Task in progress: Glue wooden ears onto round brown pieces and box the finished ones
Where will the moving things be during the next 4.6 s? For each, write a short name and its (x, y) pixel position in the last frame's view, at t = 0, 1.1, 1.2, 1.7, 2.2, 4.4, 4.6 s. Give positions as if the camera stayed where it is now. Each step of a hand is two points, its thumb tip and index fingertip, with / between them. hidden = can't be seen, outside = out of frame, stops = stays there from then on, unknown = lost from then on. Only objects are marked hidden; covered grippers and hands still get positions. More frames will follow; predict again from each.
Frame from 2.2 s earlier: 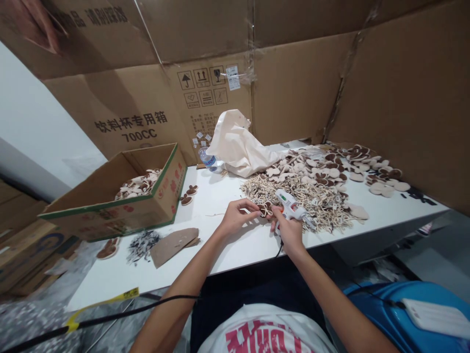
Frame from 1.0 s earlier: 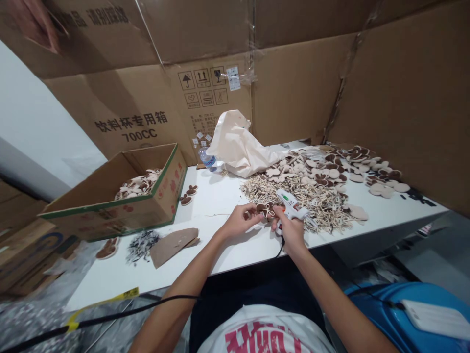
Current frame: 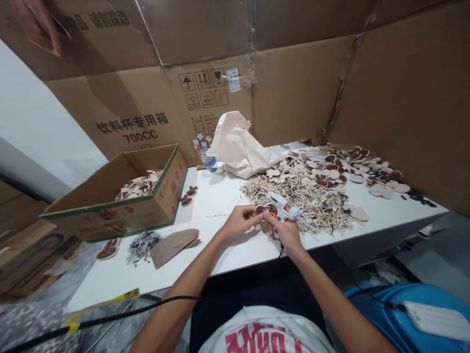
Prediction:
left hand: (266, 216)/(262, 222) (261, 211)/(260, 213) (255, 203)/(255, 207) (255, 202)/(253, 203) (263, 210)/(258, 220) (262, 206)/(260, 216) (260, 206)/(257, 217)

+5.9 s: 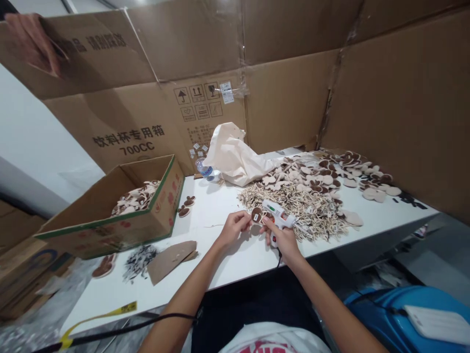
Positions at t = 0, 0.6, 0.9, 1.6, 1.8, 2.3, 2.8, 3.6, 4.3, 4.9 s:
brown bunny-shaped piece: (259, 216) (258, 218) (258, 218) (261, 224) (263, 227) (170, 184) (136, 192) (103, 184) (98, 180) hidden
left hand: (253, 216)/(250, 226) (256, 216)/(251, 229) (257, 216)/(253, 229) (261, 225)/(260, 235) (260, 228)/(260, 237) (168, 192)/(172, 198) (129, 194)/(121, 189) (94, 190)/(78, 191) (89, 189)/(78, 190) (86, 194)/(102, 200)
right hand: (264, 217)/(265, 223) (262, 218)/(262, 226) (261, 218)/(263, 236) (264, 228)/(274, 247) (263, 226)/(271, 245) (263, 221)/(263, 228) (265, 223)/(263, 227) (266, 222)/(266, 227) (265, 224)/(264, 229) (263, 224)/(263, 231)

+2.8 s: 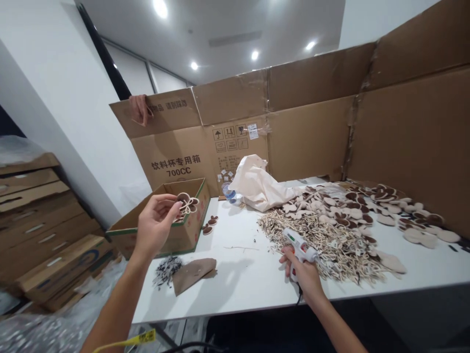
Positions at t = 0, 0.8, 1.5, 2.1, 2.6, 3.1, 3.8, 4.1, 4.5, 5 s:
white hot glue gun: (300, 246) (301, 248) (300, 249) (299, 249) (299, 251) (296, 250) (300, 260) (296, 259) (295, 258) (293, 257)
brown bunny-shaped piece: (187, 204) (163, 196) (159, 193) hidden hidden hidden hidden hidden hidden hidden
brown bunny-shaped piece: (213, 221) (213, 221) (213, 221) (213, 221) (219, 220) (226, 220) (264, 233) (269, 237) stops
left hand: (183, 204)/(177, 201) (159, 200)/(150, 200) (153, 199)/(147, 199) (153, 202)/(159, 208) (219, 220)/(215, 216) (230, 221)/(228, 220) (264, 232)/(261, 229) (267, 238)/(265, 234) stops
right hand: (285, 247)/(284, 252) (287, 247)/(287, 252) (285, 248)/(285, 254) (284, 249)/(284, 257) (285, 248)/(281, 259) (283, 252)/(282, 258) (287, 259)/(284, 273) (283, 259)/(285, 277) (283, 261)/(287, 281) (284, 264)/(286, 282)

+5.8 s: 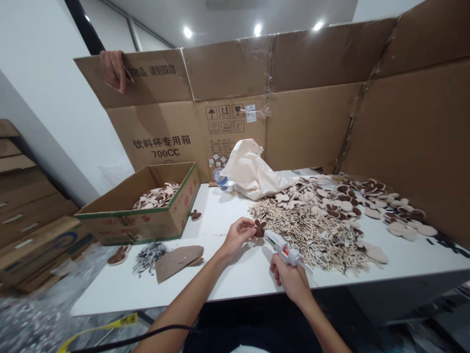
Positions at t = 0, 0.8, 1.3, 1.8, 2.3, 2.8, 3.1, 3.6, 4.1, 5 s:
white hot glue gun: (282, 248) (282, 248) (297, 246) (298, 244) (306, 244) stops
brown bunny-shaped piece: (259, 228) (259, 229) (259, 228) (272, 241) (281, 238) (282, 237) (283, 236) stops
small cream wooden ear piece: hidden hidden hidden hidden hidden hidden (266, 239) (269, 241) (275, 245) (269, 245)
left hand: (259, 230)/(254, 227) (258, 229)/(254, 227) (257, 228)/(254, 222) (269, 239)/(266, 232) (259, 242)/(266, 240) (265, 245)/(268, 244) (269, 246)/(272, 246) (268, 244)/(267, 243) (274, 250)/(274, 245) (270, 244)/(270, 246)
right hand: (274, 256)/(275, 272) (274, 255)/(274, 272) (283, 244)/(278, 247) (275, 245)/(277, 244) (282, 241)/(286, 244) (284, 240)/(289, 243) (283, 240)/(289, 242) stops

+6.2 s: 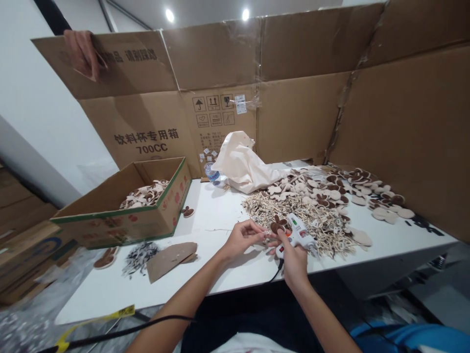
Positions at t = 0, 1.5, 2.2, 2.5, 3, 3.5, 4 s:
small cream wooden ear piece: (267, 233) (258, 232) (263, 235) (267, 236) (271, 239) (274, 239) (262, 229)
left hand: (267, 237)/(260, 237) (260, 231)/(255, 233) (165, 242)/(162, 239) (217, 228)/(214, 229) (268, 242)/(269, 240) (271, 244)/(272, 240) (262, 224)/(262, 229)

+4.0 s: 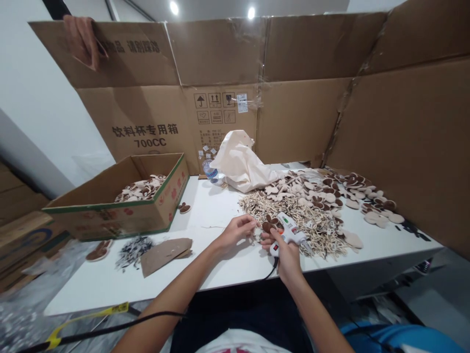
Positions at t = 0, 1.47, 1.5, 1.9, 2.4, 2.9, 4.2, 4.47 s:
white hot glue gun: (290, 230) (285, 229) (285, 229) (283, 229) stops
brown bunny-shaped piece: (270, 225) (264, 227) (264, 227) (264, 227) (262, 227) stops

